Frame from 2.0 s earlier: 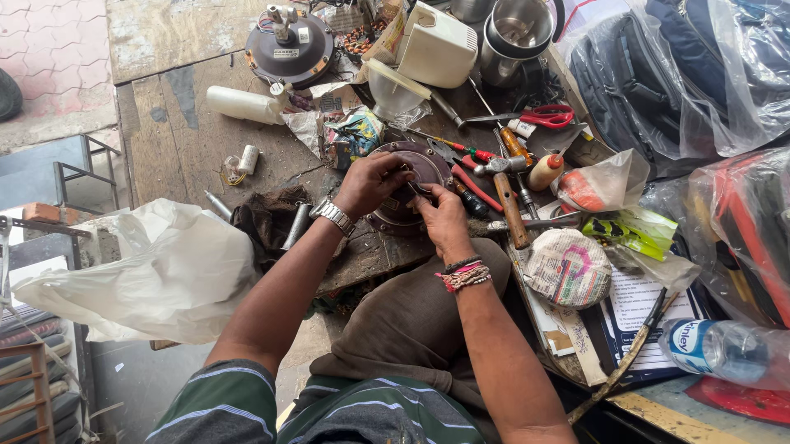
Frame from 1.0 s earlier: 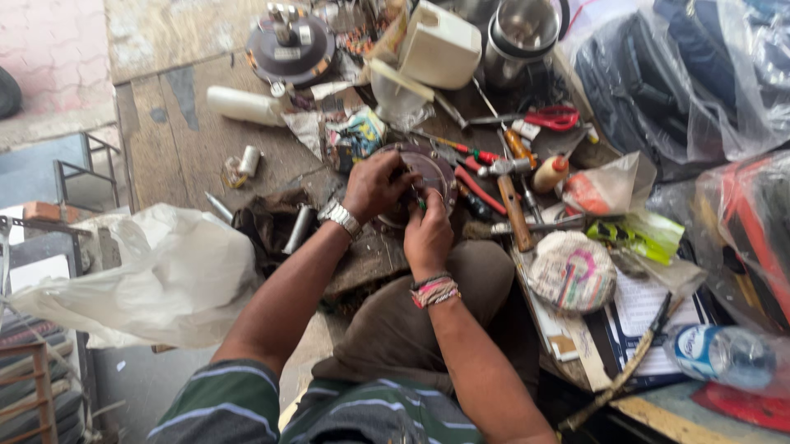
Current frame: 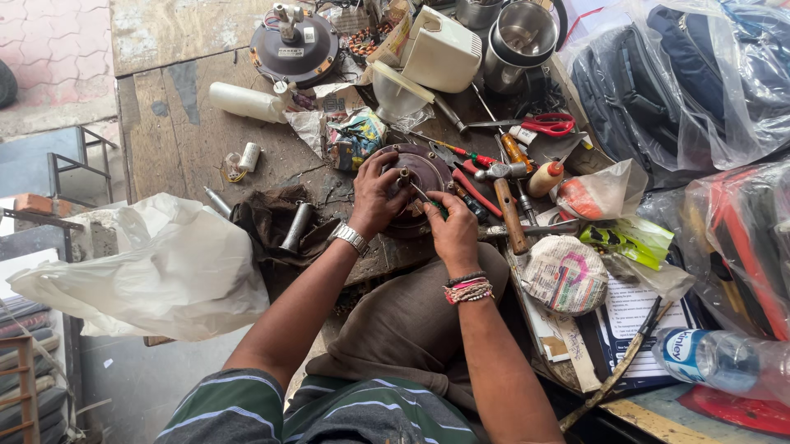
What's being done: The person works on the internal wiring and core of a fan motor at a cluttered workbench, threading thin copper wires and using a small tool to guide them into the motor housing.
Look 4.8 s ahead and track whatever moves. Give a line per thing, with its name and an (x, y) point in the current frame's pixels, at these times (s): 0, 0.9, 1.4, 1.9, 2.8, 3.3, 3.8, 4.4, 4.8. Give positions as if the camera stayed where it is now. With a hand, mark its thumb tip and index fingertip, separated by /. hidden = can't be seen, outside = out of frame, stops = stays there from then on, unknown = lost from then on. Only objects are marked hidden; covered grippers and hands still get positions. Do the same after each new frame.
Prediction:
small green-handled screwdriver: (434, 205) (417, 214) (412, 212) (415, 210) (416, 212) (412, 210) (420, 206) (418, 213) (412, 209)
right hand: (426, 203)/(431, 195) (410, 219)/(410, 205) (407, 214)/(407, 201) (410, 209)/(410, 197) (408, 214)/(413, 203) (405, 213)/(409, 200) (415, 209)/(417, 198) (411, 214)/(415, 205) (406, 208)/(413, 197)

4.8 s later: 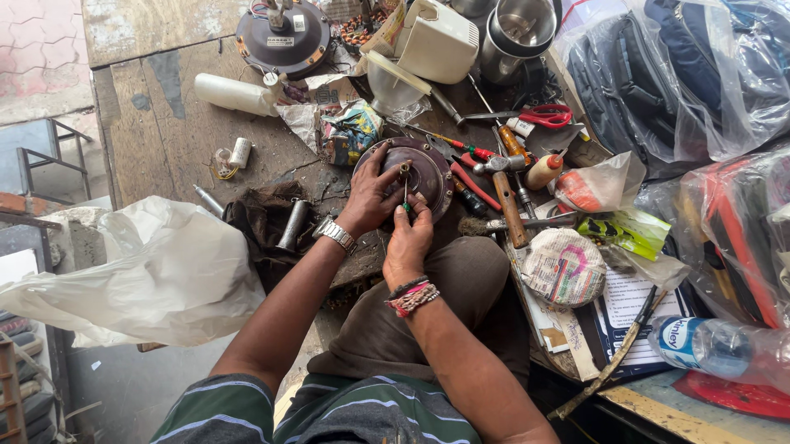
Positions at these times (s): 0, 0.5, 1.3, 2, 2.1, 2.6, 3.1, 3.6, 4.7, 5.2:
small green-handled screwdriver: (406, 206) (415, 203) (430, 194) (415, 202) (417, 200) (424, 187) (424, 183) (415, 198) stops
left hand: (404, 193)/(408, 164) (408, 194)/(409, 163) (409, 194)/(412, 166) (411, 171)/(405, 163) stops
right hand: (399, 206)/(406, 194) (411, 203)/(410, 193) (428, 197)/(426, 185) (410, 202)/(411, 192) (414, 202)/(417, 188) (420, 187)/(414, 180) (437, 190)/(427, 177) (416, 197)/(408, 193) (417, 204)/(414, 193) (410, 202)/(408, 193)

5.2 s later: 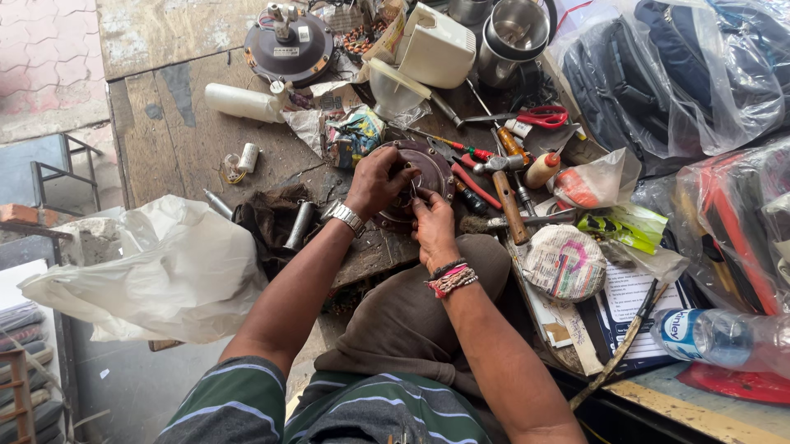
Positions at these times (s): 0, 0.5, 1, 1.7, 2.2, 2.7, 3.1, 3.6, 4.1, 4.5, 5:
small green-handled screwdriver: (416, 199) (427, 186) (425, 188) (426, 185) (430, 190) (434, 195) (428, 190) (421, 197) (425, 181) stops
left hand: (417, 171)/(398, 166) (417, 174)/(406, 165) (418, 169)/(398, 162) (417, 166)/(396, 161) (418, 166)/(397, 159) (411, 168)/(403, 164) (411, 170)/(406, 166) (412, 170)/(401, 168) (410, 170)/(411, 159) (410, 170)/(408, 157) (417, 167)/(418, 152)
right hand: (415, 200)/(412, 192) (426, 190)/(420, 183) (422, 192)/(418, 184) (426, 189)/(420, 179) (418, 190)/(419, 183) (432, 197)/(431, 190) (422, 189)/(421, 181) (416, 195)/(418, 186) (424, 187)/(421, 174) (424, 184)/(421, 170) (422, 186)/(415, 184)

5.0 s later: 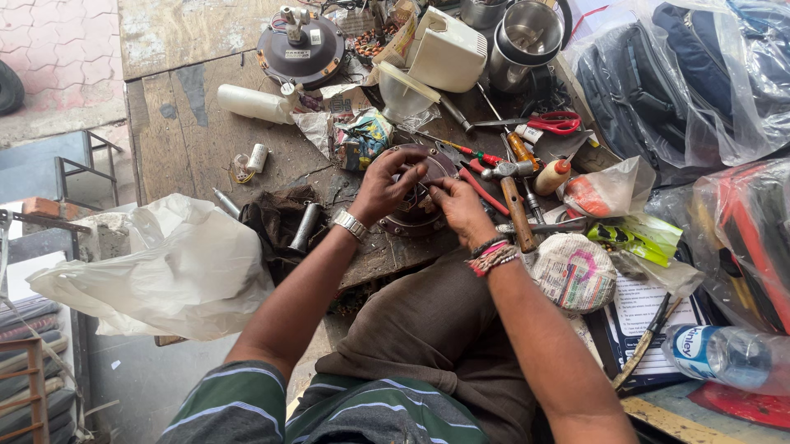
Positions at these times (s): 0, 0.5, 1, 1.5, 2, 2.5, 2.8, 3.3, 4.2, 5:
maroon fan motor housing: (413, 190) (409, 184) (416, 186) (417, 185) (415, 185) (415, 185) (415, 185) (415, 185) (413, 173) (413, 178)
small green-handled screwdriver: (433, 186) (436, 190) (439, 194) (448, 197) (454, 198) (451, 200) (452, 201) (449, 203) (436, 173) (436, 175)
left hand: (423, 169)/(425, 154) (418, 118)/(446, 124) (418, 180)/(418, 154) (409, 184)/(400, 177) (397, 185)/(410, 173) (400, 206)/(390, 194) (421, 173)/(422, 164) (425, 176)/(419, 170) (425, 143)/(414, 145) (427, 146)/(415, 144)
right hand: (429, 188)/(422, 185) (436, 192)/(430, 181) (440, 196)/(441, 188) (440, 197)/(443, 186) (442, 194)/(442, 184) (439, 194)/(440, 184) (440, 199)/(444, 188) (437, 201)/(441, 188) (436, 178)/(437, 165) (433, 178)/(437, 170)

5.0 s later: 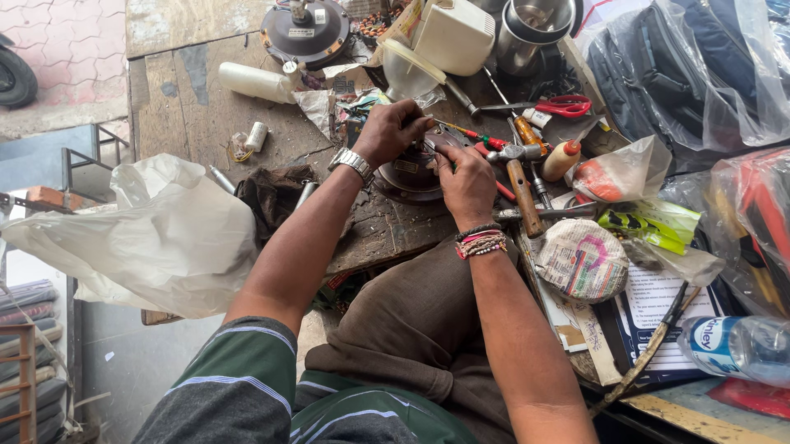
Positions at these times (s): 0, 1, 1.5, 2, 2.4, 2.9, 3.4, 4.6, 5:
small green-handled screwdriver: (441, 153) hidden hidden hidden hidden hidden (470, 180) (439, 198) (439, 197)
left hand: (431, 123)/(419, 122) (433, 133)/(420, 133) (434, 147)/(427, 142) (450, 111)/(464, 111) (438, 94)/(471, 116) (433, 95)/(471, 120) (418, 111)/(449, 112) (413, 190)/(410, 186) (434, 142)/(432, 125)
right hand: (437, 155)/(441, 148) (446, 160)/(443, 147) (449, 164)/(444, 156) (443, 172)/(438, 171) (455, 174)/(442, 157) (441, 175)/(445, 173) (466, 183)/(467, 169) (433, 199)/(424, 175) (433, 199)/(426, 175)

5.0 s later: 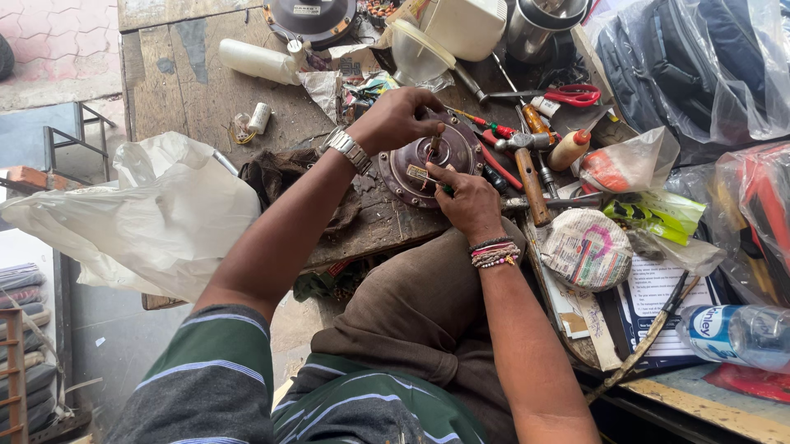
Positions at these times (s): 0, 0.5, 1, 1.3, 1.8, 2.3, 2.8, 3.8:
maroon fan motor housing: (430, 160) (430, 160) (430, 160) (430, 160) (430, 160) (430, 160) (437, 157) (422, 141)
small green-handled screwdriver: (443, 186) (445, 184) (444, 185) (444, 186) (444, 185) (446, 185) (481, 171) (451, 137)
left hand: (442, 129)/(439, 113) (443, 126)/(439, 126) (445, 126)/(439, 121) (443, 126)/(440, 122) (439, 135)/(440, 125) (440, 142)/(445, 122) (443, 123)/(441, 118) (433, 99)/(427, 105)
right hand: (437, 188)/(430, 164) (436, 186)/(430, 162) (436, 186)/(430, 161) (436, 187)/(429, 162) (435, 187)/(429, 162) (437, 186)/(434, 168) (464, 168)/(476, 148) (446, 134)/(449, 127)

